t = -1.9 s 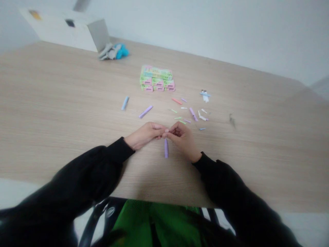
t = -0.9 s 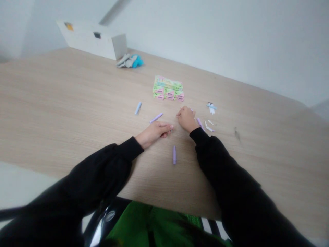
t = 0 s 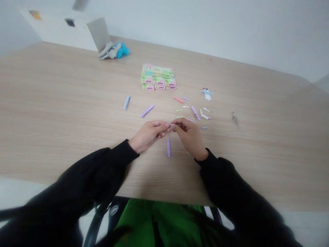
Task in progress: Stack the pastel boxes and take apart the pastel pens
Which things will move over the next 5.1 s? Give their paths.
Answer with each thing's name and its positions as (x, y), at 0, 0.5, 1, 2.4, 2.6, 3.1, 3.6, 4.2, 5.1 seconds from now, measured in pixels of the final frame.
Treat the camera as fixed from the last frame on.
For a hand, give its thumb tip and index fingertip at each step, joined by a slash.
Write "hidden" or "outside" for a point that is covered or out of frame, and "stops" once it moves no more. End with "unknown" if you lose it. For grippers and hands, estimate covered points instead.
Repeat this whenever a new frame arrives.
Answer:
left hand: (172, 125)/(170, 129) (172, 126)/(171, 129) (173, 128)/(170, 131) (171, 128)/(169, 131) (172, 127)/(170, 132) (173, 127)/(170, 132) (174, 130)/(174, 129) (175, 132)/(170, 131) (174, 129)/(172, 132)
right hand: (172, 125)/(171, 125) (171, 126)/(168, 127) (172, 127)/(169, 128) (174, 127)/(171, 127) (175, 127)/(172, 127) (172, 128)/(170, 128) (175, 127)/(172, 127) (174, 128)/(170, 132) (173, 130)/(167, 131)

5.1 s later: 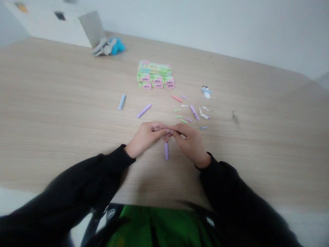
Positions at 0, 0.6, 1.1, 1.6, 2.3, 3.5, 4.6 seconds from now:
tiny whitish pen tip piece: (131, 112) (131, 112) (131, 112) (134, 108) (165, 131) (166, 134) (167, 133)
left hand: (172, 130)/(170, 133) (171, 128)/(168, 133) (129, 106)/(129, 104) (131, 110)/(131, 112) (166, 132)/(165, 135) (167, 137)/(166, 137) (169, 138)/(168, 137)

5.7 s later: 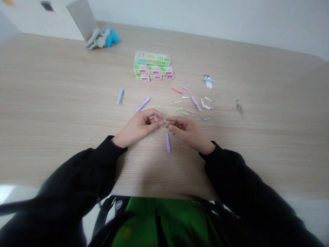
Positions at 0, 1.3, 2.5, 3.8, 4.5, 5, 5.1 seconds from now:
small purple pen part: (168, 122) (168, 123) (170, 124) (197, 100) (195, 99) (179, 118) (176, 122)
tiny whitish pen tip piece: (164, 121) (164, 121) (165, 123) hidden hidden (171, 120) (165, 117)
left hand: (165, 124)/(163, 123) (164, 122)/(164, 120) (165, 124)/(165, 125) (178, 139)/(181, 145) (205, 161)/(205, 159) (175, 121)/(168, 131) (168, 116)/(162, 126)
right hand: (168, 127)/(163, 122) (168, 127)/(166, 129) (171, 125)/(167, 129) (201, 97)/(197, 103) (198, 98)/(196, 104) (180, 119)/(177, 122) (178, 122)/(173, 126)

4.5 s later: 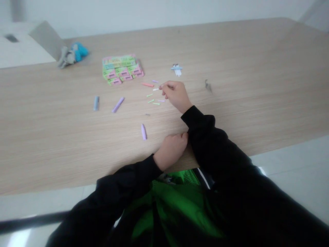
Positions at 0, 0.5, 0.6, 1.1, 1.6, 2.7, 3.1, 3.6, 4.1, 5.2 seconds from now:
small purple pen part: (159, 88) (147, 108) (145, 112) (145, 116) (145, 117) (145, 116) (149, 113) (149, 115) (149, 114) (180, 71)
tiny whitish pen tip piece: hidden (139, 111) (134, 110) (140, 116) (142, 117) hidden hidden hidden hidden (129, 113)
left hand: (182, 140)/(184, 140) (143, 111)/(139, 121) (136, 108)/(134, 119) (141, 114)/(137, 123) (143, 115)/(140, 125) (139, 112)/(141, 122) (134, 109)/(135, 118) (136, 113)/(137, 121) (137, 114)/(136, 122) (131, 109)/(135, 113)
right hand: (162, 86)/(161, 93) (148, 108)/(146, 112) (146, 112)/(144, 116) (147, 117)/(148, 122) (146, 118)/(149, 122) (147, 115)/(146, 119) (150, 113)/(150, 116) (149, 115)/(150, 118) (149, 116)/(150, 116) (181, 71)/(180, 76)

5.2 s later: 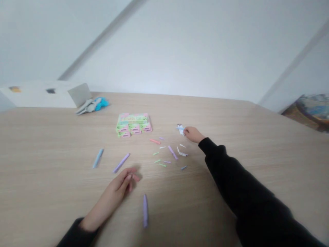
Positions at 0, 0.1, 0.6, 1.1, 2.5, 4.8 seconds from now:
tiny whitish pen tip piece: (131, 176) (132, 175) (135, 179) (137, 183) (138, 185) (140, 178)
left hand: (135, 174)/(137, 175) (136, 173)/(136, 176) (136, 181)/(135, 192) (139, 185)/(138, 190) (138, 188)/(140, 190) (139, 182)/(144, 177)
right hand: (185, 132)/(183, 135) (185, 130)/(184, 132) (186, 132)/(184, 132) (187, 134)/(185, 132) (187, 132)/(186, 132) outside

